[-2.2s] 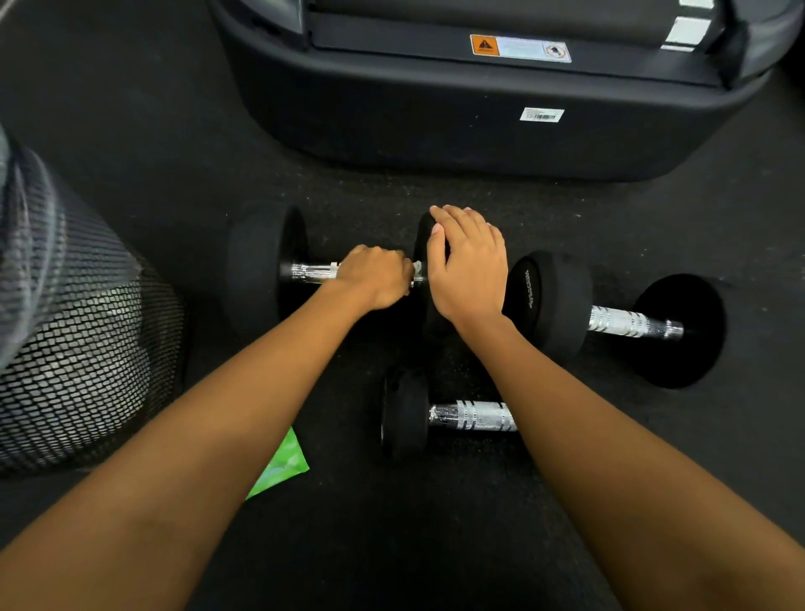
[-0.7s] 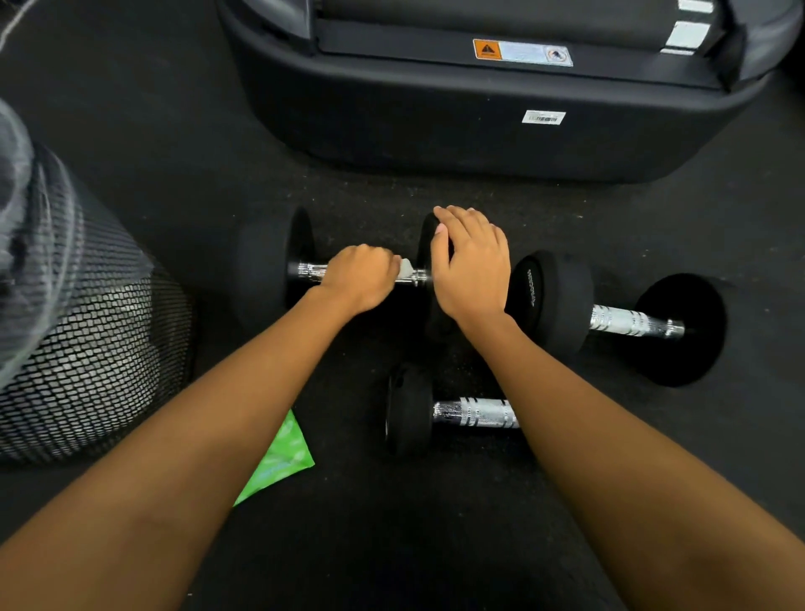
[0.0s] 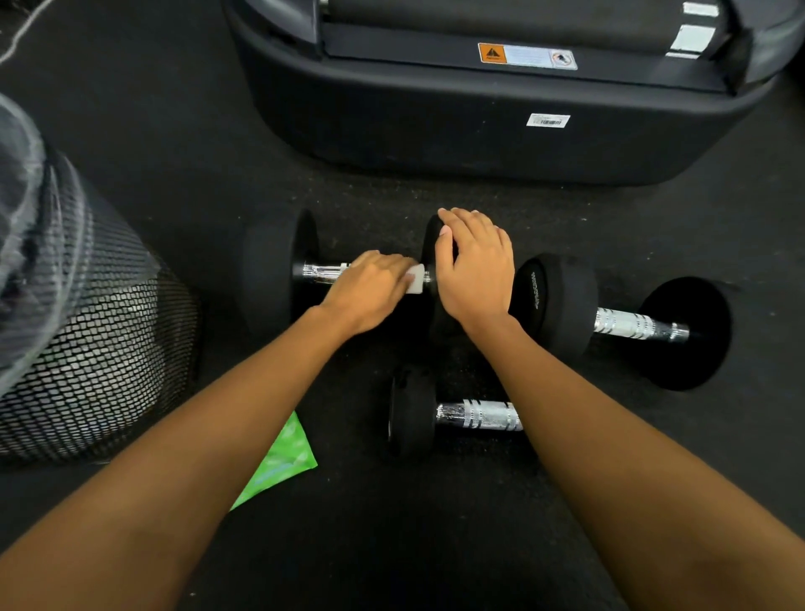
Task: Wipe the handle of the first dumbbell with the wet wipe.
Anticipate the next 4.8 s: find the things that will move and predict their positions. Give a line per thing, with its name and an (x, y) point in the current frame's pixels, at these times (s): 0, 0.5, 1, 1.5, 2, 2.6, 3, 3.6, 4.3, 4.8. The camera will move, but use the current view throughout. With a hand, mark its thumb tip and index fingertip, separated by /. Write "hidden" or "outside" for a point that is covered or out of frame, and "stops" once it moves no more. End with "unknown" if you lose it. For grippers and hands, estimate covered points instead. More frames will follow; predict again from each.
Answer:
white wet wipe: (414, 278) (410, 280) (395, 280) (396, 272) (407, 272) (421, 275) (423, 273) (393, 280) (404, 273) (411, 269)
left hand: (410, 270)/(414, 260) (414, 286)/(414, 260) (386, 295)/(394, 272) (390, 257)/(387, 259) (403, 253)/(389, 270) (418, 263)/(415, 265) (420, 261)/(415, 269) (390, 292)/(393, 269) (398, 257)/(391, 259) (401, 251)/(392, 268)

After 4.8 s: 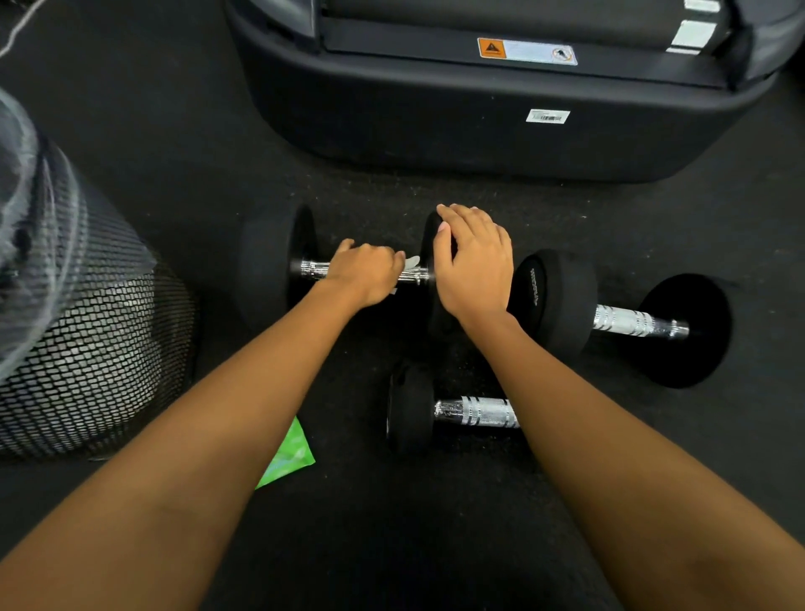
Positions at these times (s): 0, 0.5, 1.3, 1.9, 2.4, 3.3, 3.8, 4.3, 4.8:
white wet wipe: (410, 266) (416, 278) (417, 273) (412, 270) (415, 275) (403, 268) (405, 265) (411, 264) (418, 280)
left hand: (399, 247)/(390, 265) (414, 287)/(414, 260) (414, 264)/(415, 252) (402, 255)/(404, 262) (417, 286)/(416, 260) (398, 254)/(389, 256) (400, 254)/(388, 262) (405, 252)/(392, 263) (412, 289)/(416, 261)

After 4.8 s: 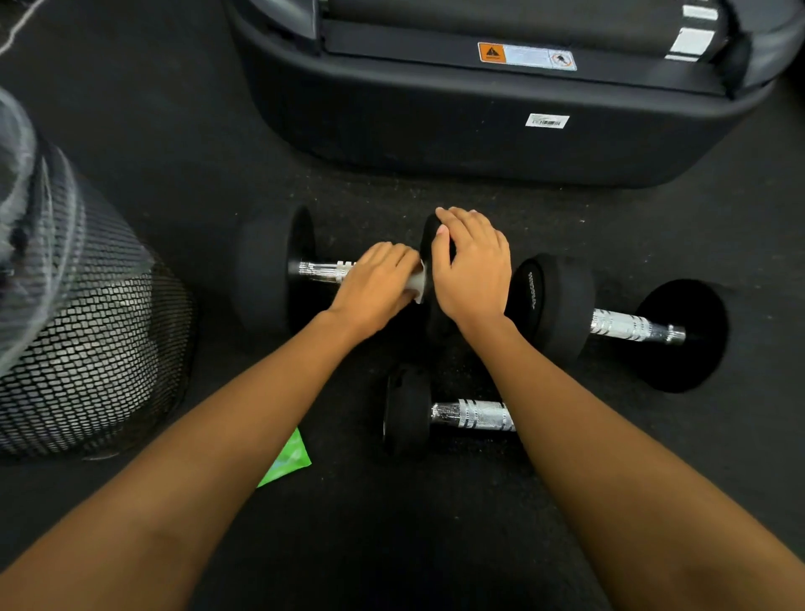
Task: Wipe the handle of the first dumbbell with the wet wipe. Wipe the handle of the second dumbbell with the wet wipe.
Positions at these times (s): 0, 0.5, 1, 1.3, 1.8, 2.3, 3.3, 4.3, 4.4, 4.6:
white wet wipe: (416, 282) (398, 268) (405, 267) (406, 270) (403, 279) (389, 280) (400, 242) (652, 282) (643, 286) (603, 303)
left hand: (410, 292)/(415, 263) (392, 259)/(387, 257) (396, 251)/(385, 265) (396, 254)/(392, 260) (405, 276)/(406, 260) (378, 295)/(386, 271) (395, 242)/(402, 225) (647, 289)/(672, 250) (640, 277)/(662, 251) (620, 258)/(628, 244)
right hand: (444, 227)/(442, 208) (445, 228)/(442, 209) (444, 228)/(442, 209) (444, 228)/(443, 210) (445, 228)/(443, 208) (444, 229)/(443, 209) (437, 228)/(439, 207) (660, 280)/(662, 274) (649, 286)/(649, 279) (619, 297)/(617, 288)

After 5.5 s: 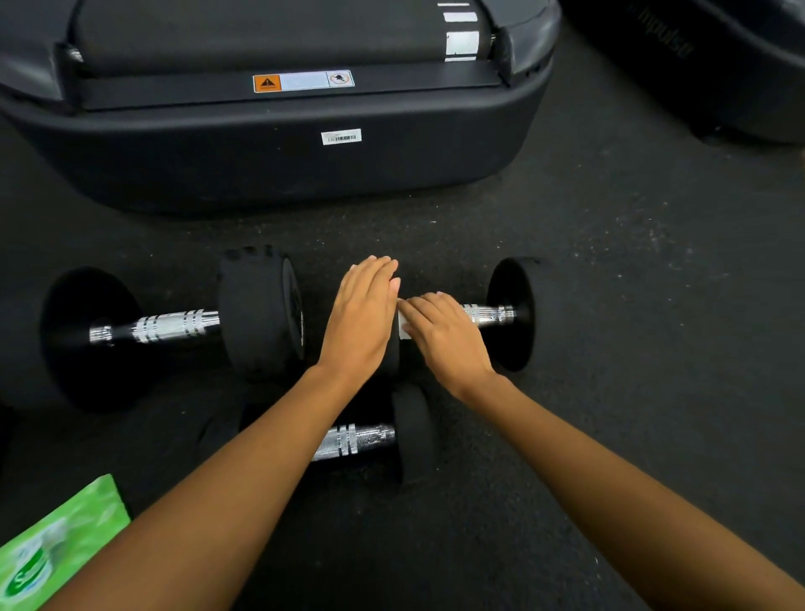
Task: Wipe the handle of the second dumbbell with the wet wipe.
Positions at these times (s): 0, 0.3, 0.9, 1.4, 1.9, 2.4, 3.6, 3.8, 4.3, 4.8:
white wet wipe: (404, 325) (404, 318) (412, 322) (418, 319) (414, 318) (422, 316) (410, 318) (419, 316) (415, 313) (433, 319)
right hand: (409, 323)/(405, 302) (405, 308)/(402, 302) (414, 320)/(406, 297) (415, 320)/(408, 298) (411, 333)/(416, 310) (410, 311)/(416, 309) (403, 319)/(399, 300) (417, 315)/(413, 305) (416, 304)/(417, 313) (426, 312)/(421, 298)

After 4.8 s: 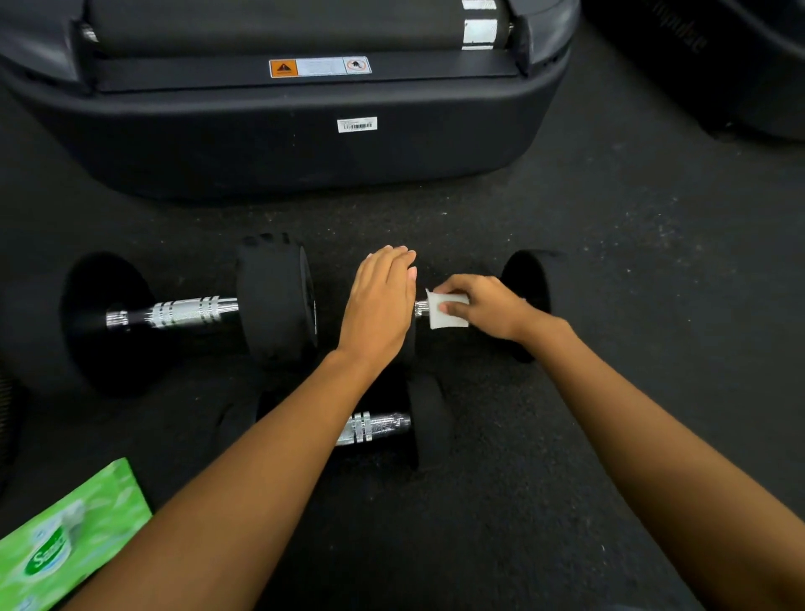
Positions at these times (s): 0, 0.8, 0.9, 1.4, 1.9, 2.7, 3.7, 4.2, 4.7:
white wet wipe: (447, 310) (440, 312) (433, 312) (424, 312) (422, 312) (433, 310) (436, 309) (424, 322) (424, 318)
right hand: (440, 303)/(434, 289) (434, 314)/(432, 296) (425, 315)/(425, 299) (423, 305)/(422, 291) (426, 305)/(420, 293) (436, 300)/(429, 289) (441, 300)/(435, 289) (421, 312)/(417, 295) (421, 304)/(420, 303)

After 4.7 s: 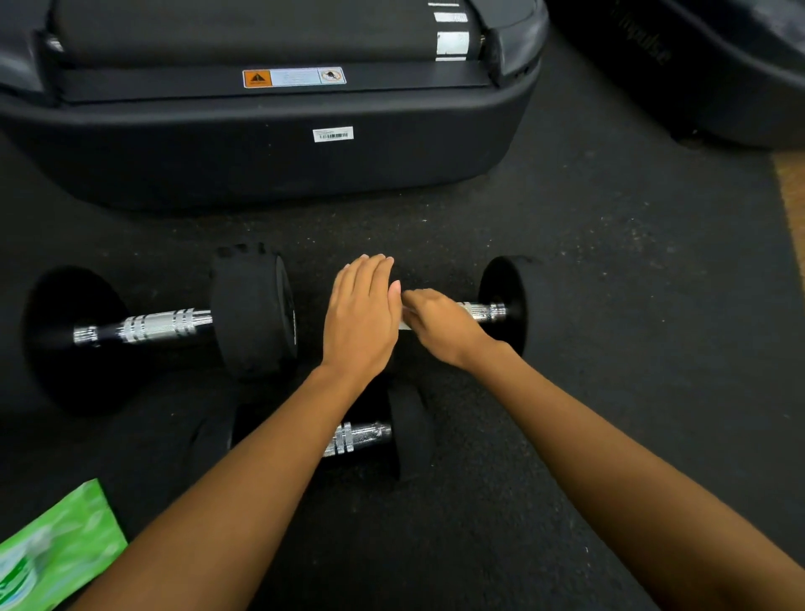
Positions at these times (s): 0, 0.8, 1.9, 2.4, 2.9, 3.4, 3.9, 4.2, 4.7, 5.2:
white wet wipe: (404, 325) (412, 311) (406, 326) (405, 323) (405, 324) (423, 316) (413, 322) (437, 317) (462, 317) (465, 312)
left hand: (392, 282)/(381, 262) (393, 281)/(382, 263) (392, 281)/(381, 263) (392, 283)/(383, 264) (392, 281)/(381, 263) (393, 281)/(382, 264) (393, 283)/(383, 267) (394, 284)/(387, 256) (444, 332)/(459, 286) (455, 309)/(460, 293)
right hand: (401, 311)/(400, 310) (415, 296)/(422, 310) (398, 309)/(400, 312) (408, 329)/(402, 311) (411, 324)/(407, 313) (430, 317)/(429, 305) (414, 319)/(410, 304) (437, 312)/(434, 291) (497, 270)/(491, 251) (518, 265)/(512, 254)

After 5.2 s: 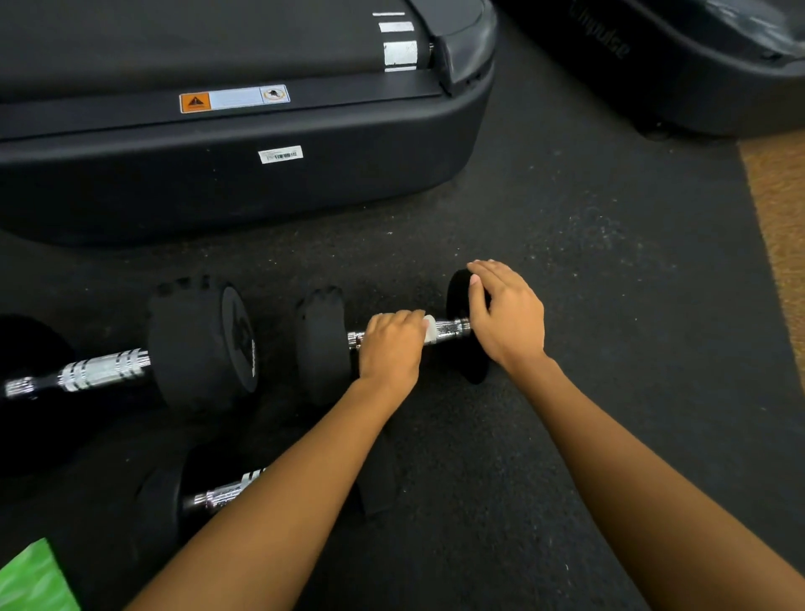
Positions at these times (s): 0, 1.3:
left hand: (419, 326)/(424, 309) (442, 314)/(432, 313)

